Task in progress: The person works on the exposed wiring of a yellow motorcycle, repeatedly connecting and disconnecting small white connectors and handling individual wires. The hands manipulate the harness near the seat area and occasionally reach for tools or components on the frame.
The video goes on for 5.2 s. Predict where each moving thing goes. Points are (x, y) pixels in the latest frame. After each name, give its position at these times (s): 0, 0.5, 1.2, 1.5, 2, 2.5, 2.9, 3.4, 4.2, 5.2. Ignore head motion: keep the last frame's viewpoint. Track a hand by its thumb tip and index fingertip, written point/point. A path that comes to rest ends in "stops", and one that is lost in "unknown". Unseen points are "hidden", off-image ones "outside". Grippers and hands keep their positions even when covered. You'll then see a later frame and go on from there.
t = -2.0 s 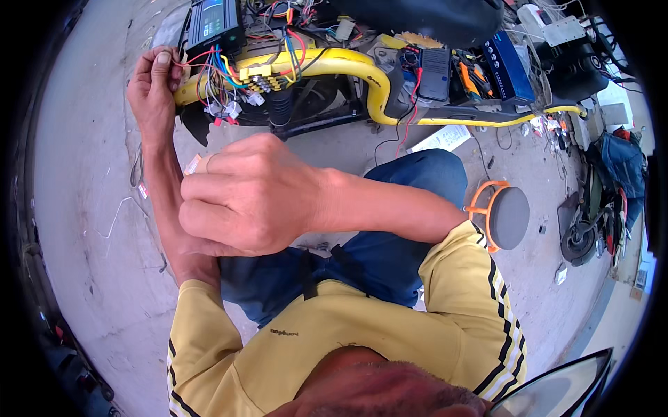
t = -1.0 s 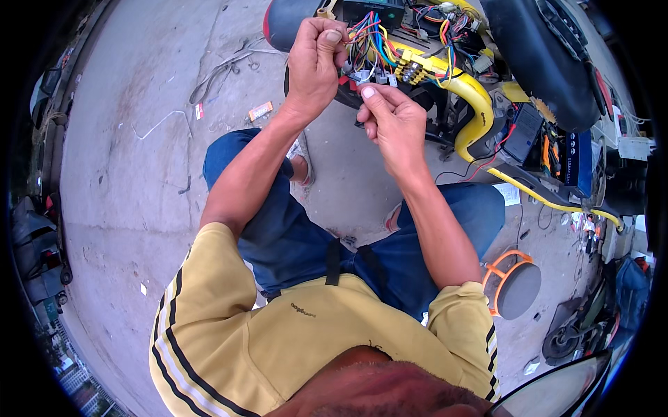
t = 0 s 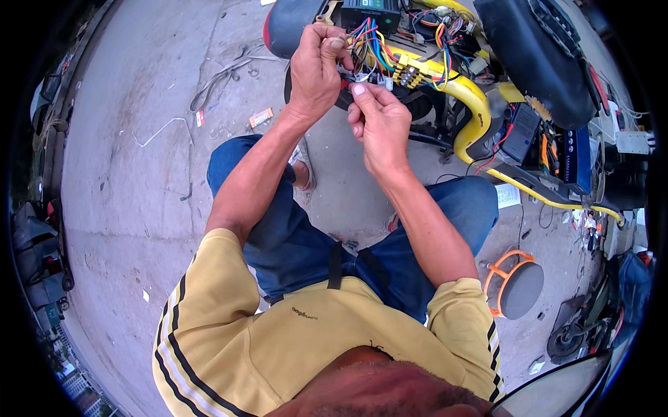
right hand: (358, 86)/(351, 89) (345, 88)/(348, 76) (345, 77)/(349, 72) (349, 88)/(353, 75) (427, 188)/(434, 192) (375, 258)/(378, 254) (354, 127)/(352, 112) (328, 80)/(330, 68) (334, 103)/(337, 94) (351, 63)/(354, 58)

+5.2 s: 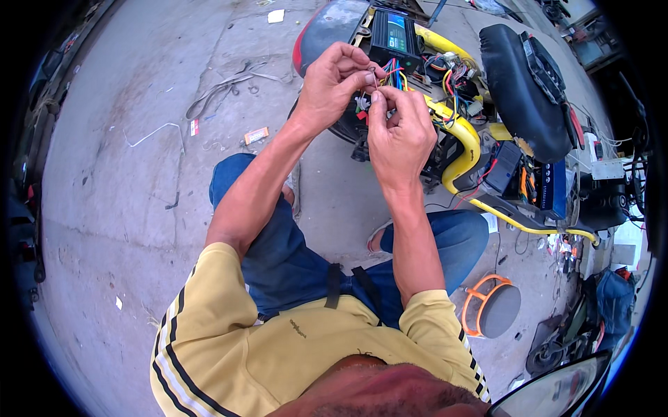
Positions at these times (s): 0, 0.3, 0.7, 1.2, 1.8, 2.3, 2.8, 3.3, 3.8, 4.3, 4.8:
bundle of coloured wires with connectors: (386, 80) (387, 79) (387, 76) (383, 74) (381, 72) (372, 87) (370, 89) (375, 88) (381, 91) stops
left hand: (372, 75)/(367, 61) (370, 74)/(367, 59) (369, 74)/(367, 59) (365, 74)/(367, 68) (352, 75)/(358, 71) (363, 74)/(365, 72) (369, 74)/(366, 70) (358, 58)/(367, 65) (369, 81)/(364, 79) (369, 72)/(372, 76) (365, 77)/(362, 72)
right hand: (378, 97)/(382, 94) (377, 94)/(381, 90) (377, 93)/(380, 88) (371, 89)/(376, 83) (364, 98)/(360, 78) (381, 78)/(377, 67) (372, 71)/(380, 70) (382, 65)/(380, 63) (383, 72)/(380, 69) (380, 63)/(380, 58) (381, 69)/(377, 70)

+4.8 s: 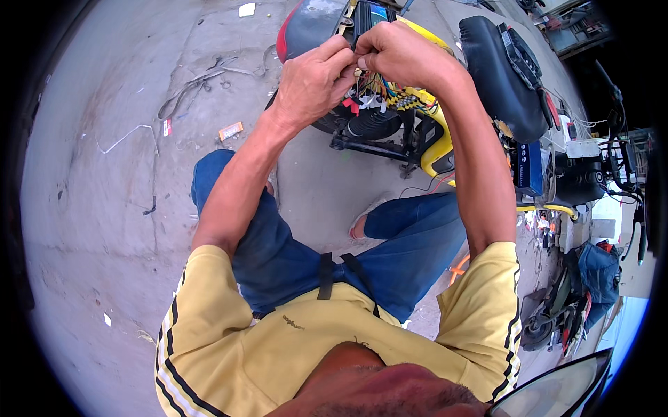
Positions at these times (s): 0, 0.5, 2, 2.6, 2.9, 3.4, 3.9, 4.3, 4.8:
left hand: (353, 66)/(350, 61) (347, 66)/(339, 60) (337, 91)/(335, 80) (306, 131)/(301, 119) (322, 170)/(321, 170) (411, 194)/(413, 191) (421, 201)/(425, 194) (414, 191)/(413, 191) (416, 190)/(414, 189)
right hand: (369, 58)/(364, 59) (384, 133)/(382, 130) (364, 136)/(359, 137) (376, 161)/(372, 161) (453, 167)/(450, 158) (471, 182)/(479, 159) (471, 181)/(475, 159) (476, 181)/(481, 161) (482, 179)/(490, 161)

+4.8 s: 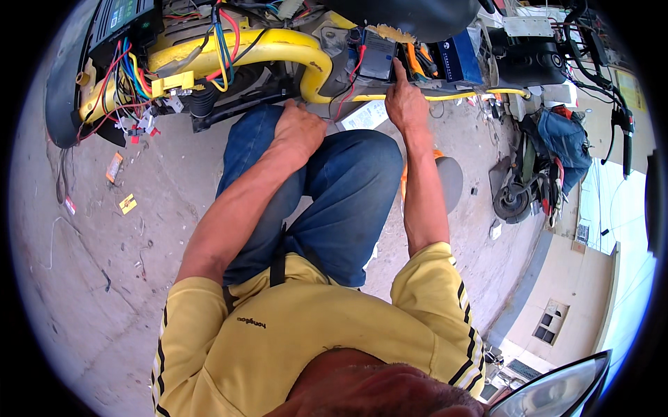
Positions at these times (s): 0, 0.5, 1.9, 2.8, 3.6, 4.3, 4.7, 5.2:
blue cardboard box: (460, 58) (460, 58) (460, 58) (460, 58) (437, 44) (423, 43) stops
black throttle grip with cable and white plug: hidden hidden hidden hidden hidden (452, 56) (476, 57) (471, 66)
clear plastic bag: hidden hidden hidden hidden (480, 59) (467, 48) (484, 46) (477, 53)
left hand: (311, 130)/(309, 128) (311, 131)/(310, 125) (300, 126)/(299, 123) (291, 122)/(282, 115) (274, 115)/(275, 109) (277, 116)/(276, 110) (284, 117)/(282, 111) (349, 114)/(365, 104)
right hand: (394, 85)/(398, 59) (391, 87)/(391, 59) (385, 90)/(393, 62) (429, 81)/(461, 79) (442, 79)/(463, 84) (443, 61)/(451, 69) (473, 59)/(466, 64) (466, 66)/(466, 64)

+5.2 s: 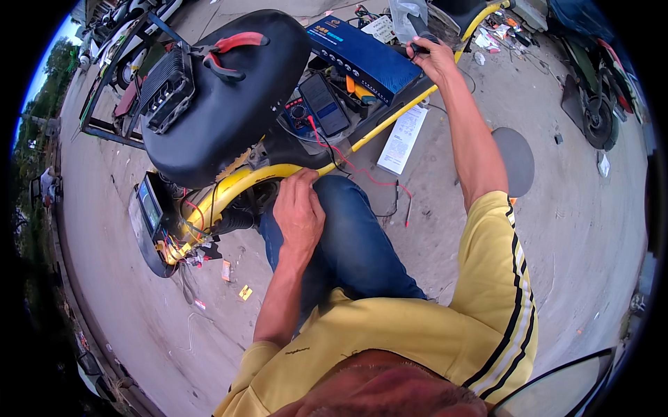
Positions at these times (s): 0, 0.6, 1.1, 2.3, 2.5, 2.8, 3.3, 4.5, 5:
blue cardboard box: (363, 57) (361, 51) (371, 20) (365, 68) stops
black throttle grip with cable and white plug: (420, 33) (427, 27) (452, 4) (571, 91) (550, 146) (418, 233) (314, 301) (317, 293) (323, 293)
clear plastic bag: (408, 18) (412, 6) outside (435, 82) stops
left hand: (316, 187)/(318, 174) (394, 93)/(403, 71) (370, 47)/(353, 8) (403, 148)/(402, 143) (400, 207)/(424, 218) (301, 235)/(316, 221) (279, 287)/(276, 275) (214, 261)/(210, 251) (214, 256)/(209, 246)
right hand: (414, 39)/(417, 35) (419, 46)/(432, 33) (435, 15)/(448, 5) (588, 144)/(573, 102) (566, 224)/(543, 139) (429, 307)/(413, 248) (315, 292)/(312, 263) (260, 252)/(253, 242) (251, 255)/(248, 250)

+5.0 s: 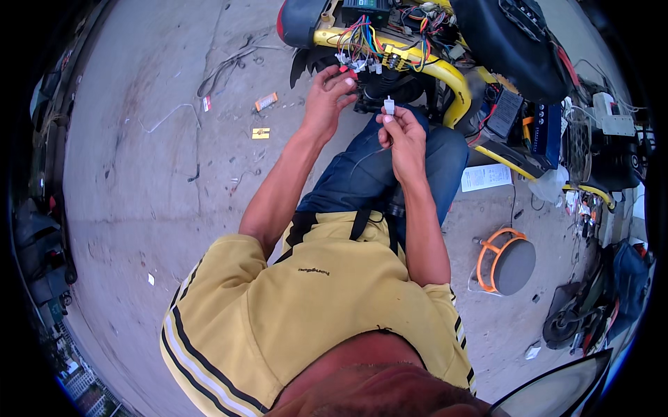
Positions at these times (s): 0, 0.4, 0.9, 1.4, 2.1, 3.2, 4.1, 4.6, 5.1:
black throttle grip with cable and white plug: (397, 202) (403, 189) (409, 173) (409, 174) (410, 173) hidden hidden hidden hidden
left hand: (351, 80)/(342, 69) (355, 70)/(349, 61) (344, 68)/(346, 69) (344, 67)/(340, 70) (337, 63)/(336, 57) (331, 59)/(331, 55) (331, 62)/(333, 57) (349, 69)/(341, 60) (331, 55)/(340, 53)
right hand: (385, 116)/(382, 111) (373, 89)/(374, 88) (357, 73)/(360, 77) (357, 74)/(360, 76) (349, 78)/(351, 79) (376, 77)/(373, 69) (375, 77)/(370, 83) (361, 74)/(365, 74) (363, 72)/(364, 72)

